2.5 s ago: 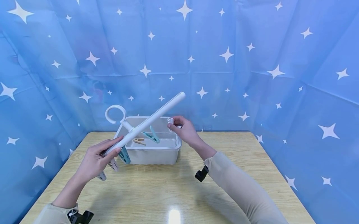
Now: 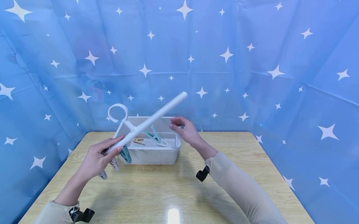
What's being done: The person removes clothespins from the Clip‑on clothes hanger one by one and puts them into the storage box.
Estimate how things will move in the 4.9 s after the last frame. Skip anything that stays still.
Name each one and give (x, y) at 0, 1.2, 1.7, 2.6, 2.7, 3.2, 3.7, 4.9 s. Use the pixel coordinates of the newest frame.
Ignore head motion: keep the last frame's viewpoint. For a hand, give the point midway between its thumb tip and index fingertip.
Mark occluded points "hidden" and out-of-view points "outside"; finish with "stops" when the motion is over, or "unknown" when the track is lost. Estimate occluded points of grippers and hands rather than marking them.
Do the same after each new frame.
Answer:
white clip-on clothes hanger: (141, 128) (144, 125) (145, 124) (147, 124) (147, 124) (149, 124) (150, 123) (152, 125)
mint green clothespin: (154, 136) (158, 133) (159, 132) (160, 132) (161, 133) (162, 131) (163, 132) (165, 134)
gray clothespin: (103, 175) (107, 171) (108, 170) (109, 171) (109, 171) (111, 170) stops
left hand: (126, 143) (129, 139) (130, 139) (131, 139) (132, 139) (133, 138) stops
right hand: (174, 123) (170, 124) (168, 125) (167, 127) (167, 127) (166, 126) (164, 126) (163, 129)

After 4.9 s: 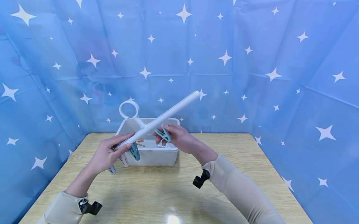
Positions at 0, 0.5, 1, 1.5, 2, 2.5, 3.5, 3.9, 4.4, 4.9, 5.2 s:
mint green clothespin: (164, 134) (164, 134) (167, 133) (167, 132) (167, 130) (169, 127) (170, 124) (170, 123) (168, 121) stops
right hand: (162, 130) (162, 131) (166, 129) (167, 128) (166, 127) (167, 127) (167, 124) (167, 125) (168, 121) stops

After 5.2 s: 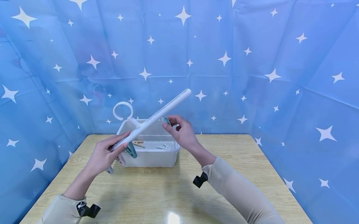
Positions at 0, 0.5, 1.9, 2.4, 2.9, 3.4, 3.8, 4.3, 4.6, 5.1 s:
mint green clothespin: (167, 121) (168, 121) (169, 123) (169, 123) (169, 126) (168, 132) (165, 145) stops

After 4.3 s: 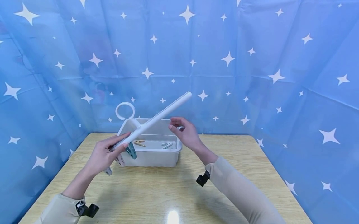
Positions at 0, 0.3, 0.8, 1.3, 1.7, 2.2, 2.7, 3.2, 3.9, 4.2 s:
white clip-on clothes hanger: (146, 126) (147, 126) (146, 125) (146, 126) (146, 127) (146, 127) (147, 129) (148, 132) (150, 135) (151, 138)
left hand: (132, 140) (132, 139) (132, 138) (132, 138) (133, 138) (133, 137) (135, 138) (136, 139) (138, 142) (139, 144)
right hand: (174, 123) (175, 123) (175, 124) (176, 125) (177, 126) (178, 125) (182, 122) (182, 122) (181, 126) (181, 132)

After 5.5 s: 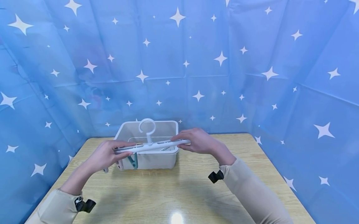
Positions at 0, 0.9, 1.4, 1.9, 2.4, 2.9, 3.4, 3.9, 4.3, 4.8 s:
white clip-on clothes hanger: (150, 147) (153, 140) (154, 135) (156, 129) (156, 126) (157, 125) (158, 123) (157, 124) (156, 126) (155, 127)
gray clothespin: (106, 170) hidden hidden (112, 131) (113, 126) (112, 123) (112, 121) (110, 123) (108, 126) (106, 127)
left hand: (138, 149) (138, 147) (138, 148) (139, 148) (134, 144) (124, 135) (114, 130) (111, 124) (112, 122) (109, 121)
right hand: (179, 144) (182, 142) (184, 140) (187, 137) (188, 136) (188, 136) (189, 135) (189, 136) stops

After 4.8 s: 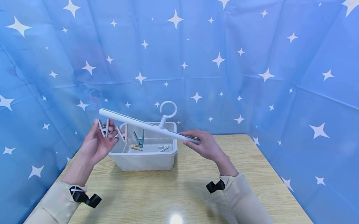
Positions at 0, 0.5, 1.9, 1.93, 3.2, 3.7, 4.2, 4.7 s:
white clip-on clothes hanger: (154, 128) (154, 129) (153, 130) (153, 130) (155, 123) (156, 122) (159, 121) (159, 120)
gray clothespin: (104, 128) (104, 129) (104, 125) (104, 125) (103, 121) (104, 121) (107, 122) (111, 124)
left hand: (108, 123) (108, 123) (109, 124) (109, 124) (110, 121) (110, 120) (113, 121) (116, 123)

